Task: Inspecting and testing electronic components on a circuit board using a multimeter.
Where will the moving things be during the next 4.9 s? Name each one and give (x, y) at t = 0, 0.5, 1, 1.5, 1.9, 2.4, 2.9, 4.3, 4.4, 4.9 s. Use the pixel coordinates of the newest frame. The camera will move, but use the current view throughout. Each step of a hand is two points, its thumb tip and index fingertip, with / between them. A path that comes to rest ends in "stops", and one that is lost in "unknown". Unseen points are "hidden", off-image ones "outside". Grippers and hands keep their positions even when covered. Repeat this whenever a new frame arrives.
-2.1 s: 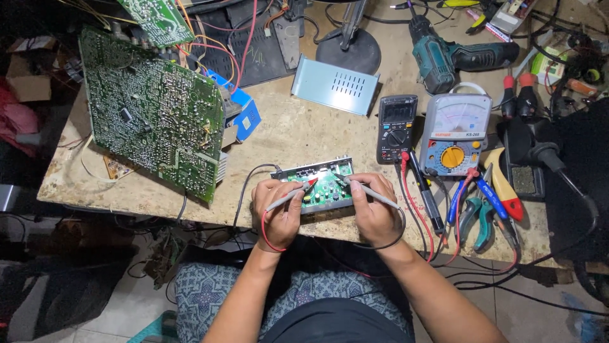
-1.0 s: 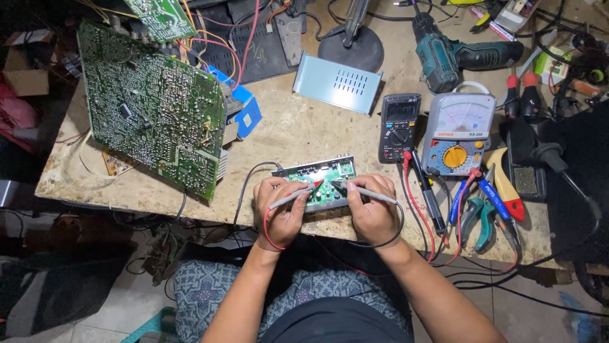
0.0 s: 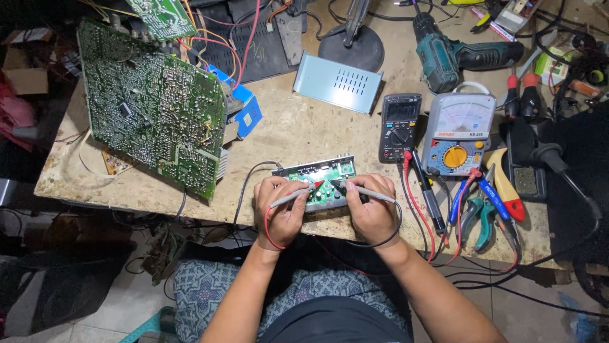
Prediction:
black-tipped multimeter probe: (364, 191) (367, 191) (355, 195) stops
right hand: (348, 184)/(348, 184) (350, 184)/(349, 183) (338, 189)/(339, 184) stops

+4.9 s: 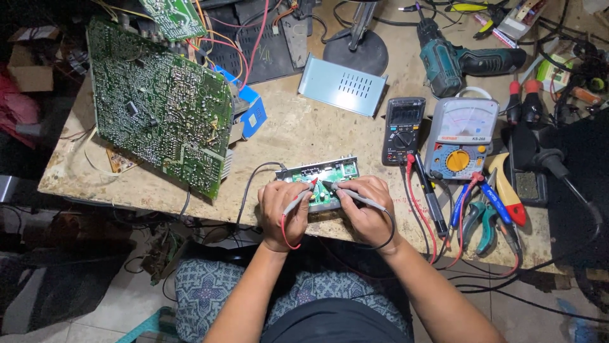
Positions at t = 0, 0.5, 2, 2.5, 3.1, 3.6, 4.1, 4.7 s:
red-tipped multimeter probe: (300, 197) (299, 197) (298, 197) (298, 197) (276, 208) (279, 204) (286, 201) (299, 200)
black-tipped multimeter probe: (355, 195) (354, 196) (354, 194) (354, 194) (386, 194) (391, 188) (389, 187) (384, 189)
left hand: (312, 193)/(309, 187) (312, 192)/(308, 188) (311, 192)/(308, 188) (311, 192)/(307, 189) (289, 208)/(286, 194) (290, 204)/(287, 190) (299, 198)/(293, 191) (312, 197)/(307, 191)
right hand: (339, 192)/(340, 185) (339, 192)/(340, 186) (339, 191)/(339, 183) (338, 191)/(339, 183) (373, 184)/(373, 178) (381, 176)/(379, 170) (380, 176)/(381, 165) (367, 178)/(366, 175)

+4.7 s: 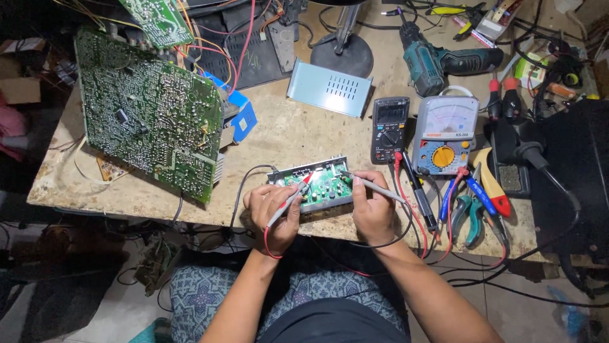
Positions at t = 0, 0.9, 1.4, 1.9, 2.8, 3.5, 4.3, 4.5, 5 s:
red-tipped multimeter probe: (289, 199) (323, 194) (322, 195) (321, 196) (319, 195) (321, 196) (319, 197) (317, 199) (281, 207)
black-tipped multimeter probe: (372, 186) (377, 185) (376, 185) (374, 185) (375, 183) (369, 183) (369, 185) (371, 185) (355, 316)
left hand: (303, 196)/(297, 190) (332, 192)/(329, 184) (329, 193)/(328, 185) (328, 193)/(328, 186) (328, 192)/(326, 186) (330, 193)/(327, 187) (329, 193)/(326, 188) (326, 196)/(324, 189) (290, 206)/(286, 196)
right hand: (356, 176)/(355, 172) (362, 175)/(361, 173) (361, 176)/(360, 174) (361, 176)/(360, 175) (362, 176)/(361, 172) (352, 173)/(353, 168) (352, 173)/(352, 168) (358, 174)/(357, 168) outside

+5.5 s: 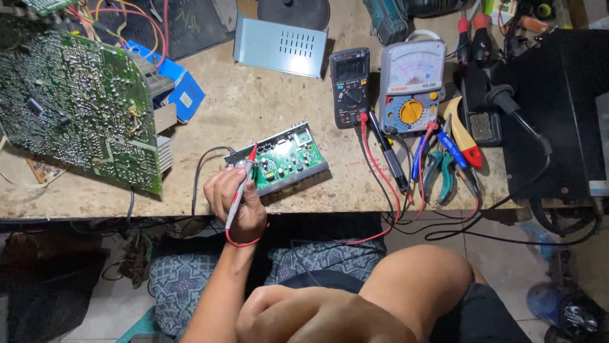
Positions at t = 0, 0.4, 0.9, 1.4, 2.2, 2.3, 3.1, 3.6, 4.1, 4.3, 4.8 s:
red-tipped multimeter probe: (241, 188) (243, 185) (241, 185) (245, 184) (246, 183) (246, 184) (220, 212) (224, 210) (225, 215) stops
black-tipped multimeter probe: (321, 225) (337, 184) (348, 159) (343, 159) (343, 159) (344, 160) (339, 176) stops
left hand: (252, 182)/(245, 173) (254, 182)/(247, 172) (252, 181)/(247, 169) (256, 180)/(250, 170) (255, 179)/(250, 168) (255, 178)/(251, 168) (229, 204)/(221, 192) (246, 203)/(229, 194) (249, 206)/(230, 196) stops
right hand: outside outside (327, 147)/(324, 139) (322, 151)/(321, 145) (323, 152)/(322, 145) (324, 151)/(323, 145) (315, 181)/(321, 158) (320, 180)/(319, 169) (322, 181)/(319, 175) stops

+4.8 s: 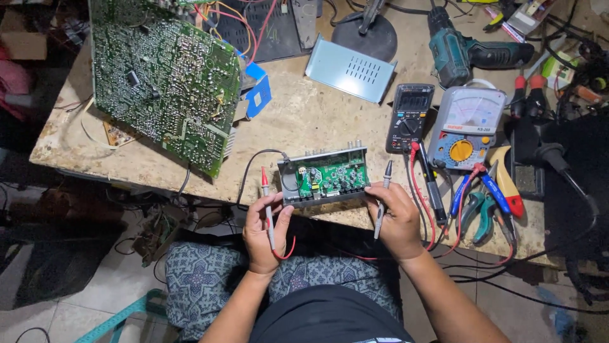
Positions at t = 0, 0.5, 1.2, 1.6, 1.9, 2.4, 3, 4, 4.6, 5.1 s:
red-tipped multimeter probe: (268, 210) (269, 210) (268, 209) (268, 208) (267, 209) (297, 239) (359, 235) (427, 195) (413, 186) (408, 181)
black-tipped multimeter probe: (383, 200) (383, 200) (381, 200) (382, 200) (381, 200) (368, 241) (384, 258) (433, 216) (418, 208) (422, 195)
small open metal chassis with green circuit board: (324, 177) (325, 178) (323, 177) (323, 176) (323, 178) (315, 189) stops
left hand: (293, 207)/(275, 197) (293, 206)/(274, 196) (292, 206)/(274, 195) (293, 204)/(276, 192) (292, 204)/(276, 191) (314, 227)/(305, 212) (361, 240)/(360, 219) (260, 216)/(255, 207) (287, 208)/(283, 194) (291, 211)/(278, 194)
right hand: (366, 196)/(364, 191) (368, 195)/(365, 193) (369, 197)/(365, 191) (368, 196)/(363, 190) (367, 196)/(364, 189) (348, 239)/(351, 223) (363, 254)/(362, 249) (447, 221)/(425, 208) (436, 225)/(408, 201) (415, 213)/(409, 196)

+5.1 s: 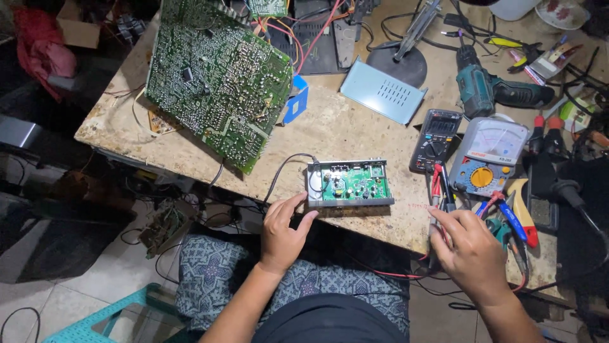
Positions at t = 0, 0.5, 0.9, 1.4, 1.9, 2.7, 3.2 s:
large green circuit board: (218, 81) (218, 81) (218, 81) (218, 81) (218, 81) (225, 88) (257, 98)
left hand: (315, 213)/(306, 195) (315, 213)/(306, 194) (248, 180)/(240, 168) (148, 162)/(136, 153) (126, 64)/(137, 69) (128, 51)/(154, 83) (161, 118)/(189, 139)
right hand: (434, 229)/(430, 211) (384, 214)/(389, 196) (393, 213)/(394, 202) (399, 219)/(403, 202) (329, 188)/(326, 172) (282, 144)/(299, 110) (343, 113)/(342, 79)

